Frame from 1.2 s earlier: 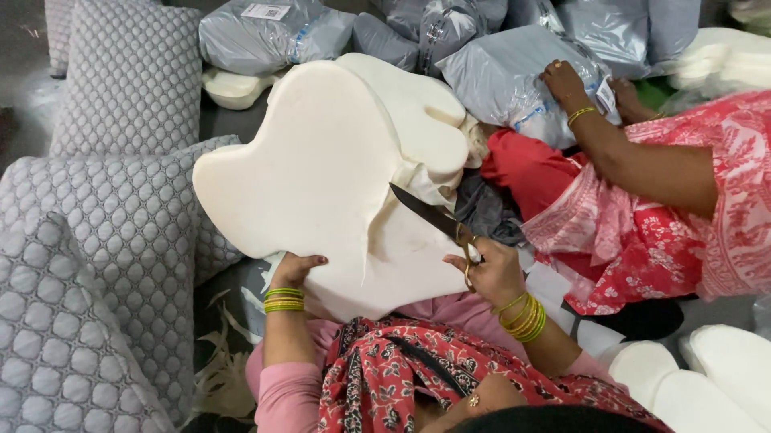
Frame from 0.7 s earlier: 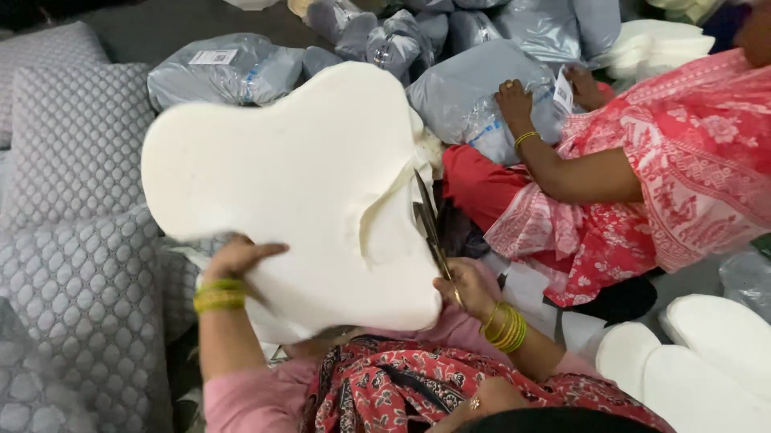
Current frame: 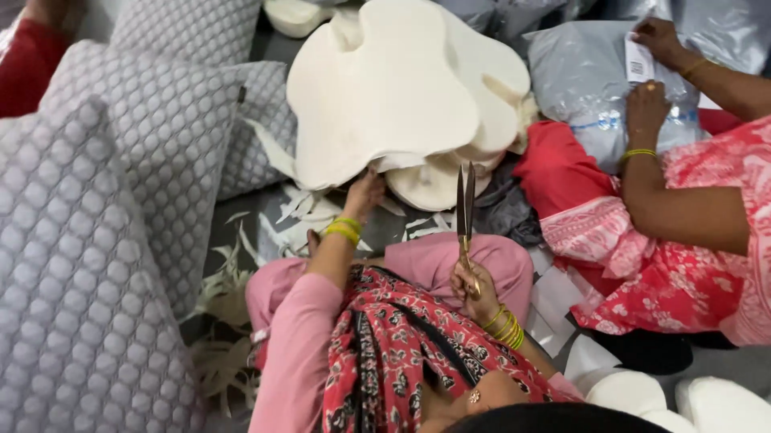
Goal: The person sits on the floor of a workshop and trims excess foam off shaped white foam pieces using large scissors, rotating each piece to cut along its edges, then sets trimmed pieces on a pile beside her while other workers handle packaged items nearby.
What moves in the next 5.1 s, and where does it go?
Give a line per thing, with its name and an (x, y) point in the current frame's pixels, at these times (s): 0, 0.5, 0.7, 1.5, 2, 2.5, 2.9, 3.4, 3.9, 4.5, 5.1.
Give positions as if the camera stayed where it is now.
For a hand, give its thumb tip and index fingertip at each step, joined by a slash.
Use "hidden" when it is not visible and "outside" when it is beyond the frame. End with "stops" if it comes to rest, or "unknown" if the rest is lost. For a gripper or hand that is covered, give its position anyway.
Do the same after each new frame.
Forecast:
large scissors with brass handles: (464, 235) (448, 232) (442, 218) (437, 201) (412, 189) (401, 190) (396, 191) (402, 193) (418, 205) (413, 186) (412, 181)
white contoured foam cushion: (379, 90) (330, 109) (332, 109) (318, 98) (318, 98) (318, 98) (318, 98) (318, 98) (318, 98) (324, 97) (320, 92)
small white foam scrap: (400, 160) (353, 169) (368, 178) (356, 179) (353, 179) (347, 182) (343, 182) (347, 185) (366, 236) hidden hidden
left hand: (378, 174)/(381, 182) (317, 157)/(324, 163) (354, 177)/(361, 179) (369, 182)/(370, 184) (367, 185)/(369, 186) (362, 187)/(365, 184) (357, 186)/(358, 183) (361, 189)/(361, 187) (361, 240)/(361, 224) (340, 178)/(344, 168) (340, 176)/(341, 163)
right hand: (461, 268)/(460, 276) (461, 273)/(465, 267) (460, 251)/(462, 248) (465, 224)/(474, 226) (432, 209)/(437, 211) (421, 211)/(428, 210) (414, 211)/(425, 213) (418, 214)/(431, 213) (441, 224)/(450, 218) (435, 203)/(444, 204) (434, 198)/(442, 201)

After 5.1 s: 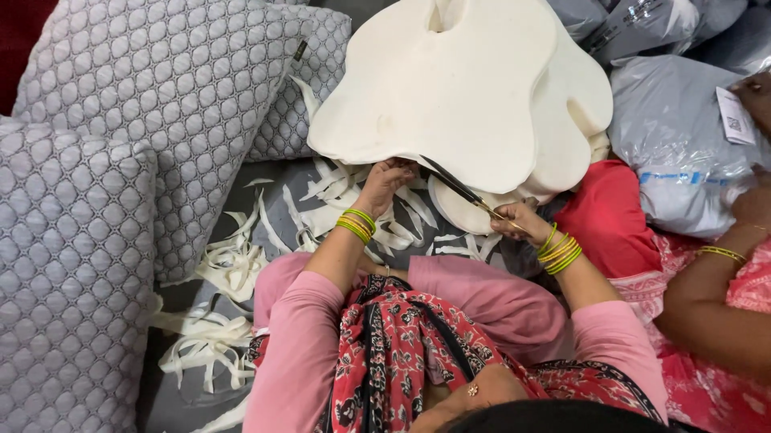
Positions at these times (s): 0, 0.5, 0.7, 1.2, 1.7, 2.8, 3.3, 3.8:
large scissors with brass handles: (473, 198) (473, 197) (472, 197) (471, 197) (467, 222) (492, 193) (492, 193) (485, 213)
right hand: (490, 224)/(497, 229) (486, 221)/(500, 228) (484, 222)/(499, 231) (480, 224)/(499, 230) (481, 246)/(500, 237) (512, 203)/(529, 209) (520, 200)/(531, 206) (512, 211)/(525, 215)

